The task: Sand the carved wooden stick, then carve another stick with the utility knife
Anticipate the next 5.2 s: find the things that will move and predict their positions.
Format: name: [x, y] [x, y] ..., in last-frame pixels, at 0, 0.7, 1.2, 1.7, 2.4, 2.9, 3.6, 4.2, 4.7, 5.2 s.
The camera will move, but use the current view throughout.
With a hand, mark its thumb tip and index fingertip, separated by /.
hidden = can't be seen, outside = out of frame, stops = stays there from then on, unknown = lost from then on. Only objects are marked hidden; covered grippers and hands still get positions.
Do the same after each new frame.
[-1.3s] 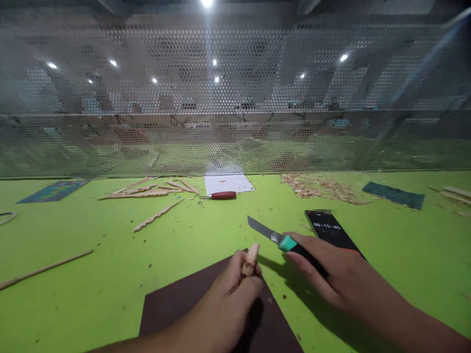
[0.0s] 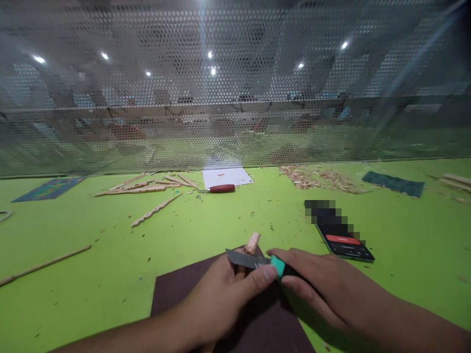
wooden stick with dark knot: [242, 270] [246, 257] [243, 268] [244, 261] [242, 265] [241, 264] [247, 251] [242, 258] [244, 262] [245, 265]
black and teal utility knife: [279, 267] [287, 245] [282, 265] [282, 261] [281, 263] [278, 263] [279, 267] [280, 263] [284, 246] [282, 263]
left hand: [277, 267]/[277, 259] [270, 249]/[282, 262] [284, 265]/[283, 250] [276, 253]/[281, 251] [279, 264]/[268, 251] [280, 259]/[268, 245] [287, 276]/[257, 242] [279, 254]/[279, 244] [274, 259]/[268, 250] [276, 264]/[264, 236]
right hand: [283, 279]/[267, 271] [290, 257]/[277, 242] [283, 277]/[270, 272] [285, 275]/[271, 250] [282, 272]/[268, 267] [282, 279]/[269, 253] [280, 281]/[264, 270] [280, 279]/[267, 266] [286, 253]/[272, 246] [284, 274]/[269, 270]

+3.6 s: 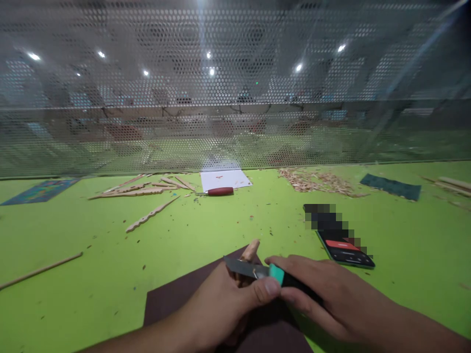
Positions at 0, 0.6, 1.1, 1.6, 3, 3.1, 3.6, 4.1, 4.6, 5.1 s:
wooden stick with dark knot: [246, 258] [241, 267] [243, 270] [244, 273] [220, 224] [208, 214] [173, 185] [198, 197] [236, 279] [236, 266]
black and teal utility knife: [279, 276] [280, 271] [284, 253] [282, 272] [288, 235] [287, 236] [281, 246] [283, 246] [284, 251] [283, 253]
left hand: [287, 287]/[256, 248] [279, 263]/[279, 251] [274, 268]/[267, 256] [276, 273]/[264, 241] [228, 244]/[225, 212] [220, 232]/[215, 205] [175, 192]/[172, 185] [209, 205]/[203, 206] [265, 277]/[256, 265] [258, 271]/[258, 260]
right hand: [280, 291]/[263, 278] [280, 289]/[267, 274] [286, 261]/[272, 253] [284, 284]/[269, 278] [288, 241]/[285, 249] [285, 242]/[281, 249] [278, 252]/[274, 255] [280, 253]/[283, 261] [281, 259]/[281, 267] [280, 261]/[283, 271]

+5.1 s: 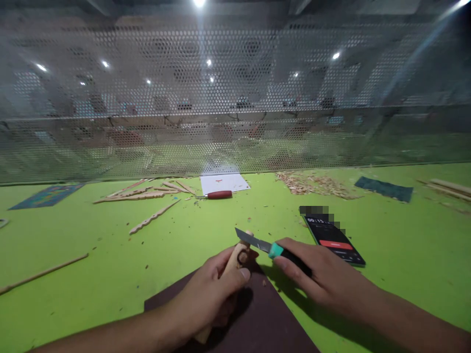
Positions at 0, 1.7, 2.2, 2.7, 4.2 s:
black and teal utility knife: [278, 252] [266, 263] [268, 253] hidden [275, 225]
left hand: [254, 269]/[254, 259] [265, 258]/[268, 261] unknown
right hand: [274, 259]/[279, 269] [262, 276]/[260, 272] [267, 266]/[266, 259] unknown

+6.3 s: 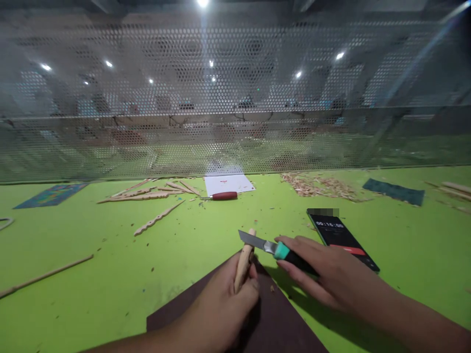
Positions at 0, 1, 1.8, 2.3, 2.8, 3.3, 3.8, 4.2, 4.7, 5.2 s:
wooden stick with dark knot: [243, 265] [244, 267] [243, 272] [243, 266] [243, 267] [243, 267] [244, 265] [245, 279] [244, 262] [244, 265]
black and teal utility knife: [283, 252] [289, 246] [279, 274] [280, 263] [288, 246] [285, 260] [297, 233] [287, 251] [279, 278] [292, 239]
left hand: [261, 280]/[259, 280] [261, 283]/[260, 272] [278, 277]/[279, 263] [265, 262]/[271, 263] [261, 281]/[266, 267] [256, 294]/[257, 288] [260, 291]/[257, 285] [269, 286]/[259, 264] [277, 283]/[266, 267] [271, 273]/[265, 262]
right hand: [285, 263]/[273, 248] [291, 253]/[277, 242] [278, 289]/[264, 268] [283, 270]/[272, 254] [288, 257]/[276, 242] [287, 269]/[276, 258] [294, 243]/[286, 234] [288, 261]/[279, 254] [278, 293]/[271, 280] [291, 253]/[280, 237]

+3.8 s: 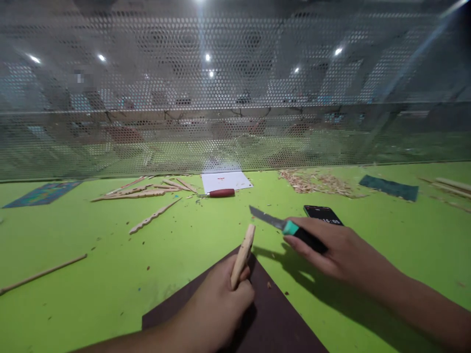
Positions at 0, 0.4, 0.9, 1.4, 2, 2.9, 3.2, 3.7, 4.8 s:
wooden stick with dark knot: [241, 262] [242, 276] [241, 259] [240, 262] [238, 256] [241, 258] [239, 254] [237, 259] [239, 254]
black and teal utility knife: [293, 229] [284, 248] [275, 274] [288, 236] [275, 268] [277, 274] [274, 270] [279, 245] [276, 268]
left hand: [256, 287]/[253, 282] [265, 283]/[256, 261] [273, 280]/[263, 263] [267, 270]/[261, 259] [265, 268]/[260, 270] [272, 277]/[262, 265] [265, 272]/[260, 269] [260, 261]/[258, 274] [269, 269]/[264, 274]
right hand: [290, 239]/[283, 230] [284, 258]/[275, 251] [274, 289]/[267, 276] [287, 249]/[276, 234] [272, 286]/[261, 267] [276, 287]/[264, 272] [273, 285]/[259, 260] [282, 252]/[272, 240] [274, 283]/[261, 265]

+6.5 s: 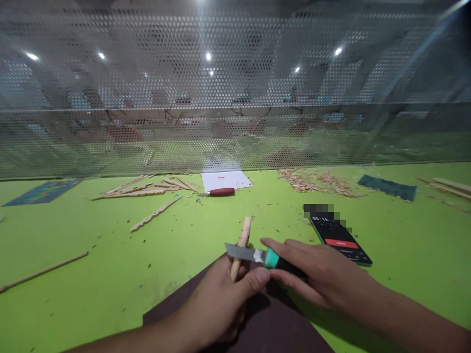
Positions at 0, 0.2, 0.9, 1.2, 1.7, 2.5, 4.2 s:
wooden stick with dark knot: [238, 263] [239, 255] [236, 248] [237, 255] [243, 253] [244, 262] [239, 274]
black and teal utility knife: [274, 259] [270, 277] [268, 267] [291, 216] [270, 271] [303, 201] [287, 257]
left hand: [272, 271]/[257, 273] [277, 286]/[258, 272] [266, 264]/[250, 277] [266, 259]/[248, 274] [277, 284]/[259, 285] [268, 264]/[247, 288] [268, 278]/[246, 293]
right hand: [274, 273]/[257, 249] [270, 292]/[252, 267] [276, 269]/[262, 243] [290, 221]/[282, 205] [274, 285]/[254, 253] [296, 205]/[298, 206] unknown

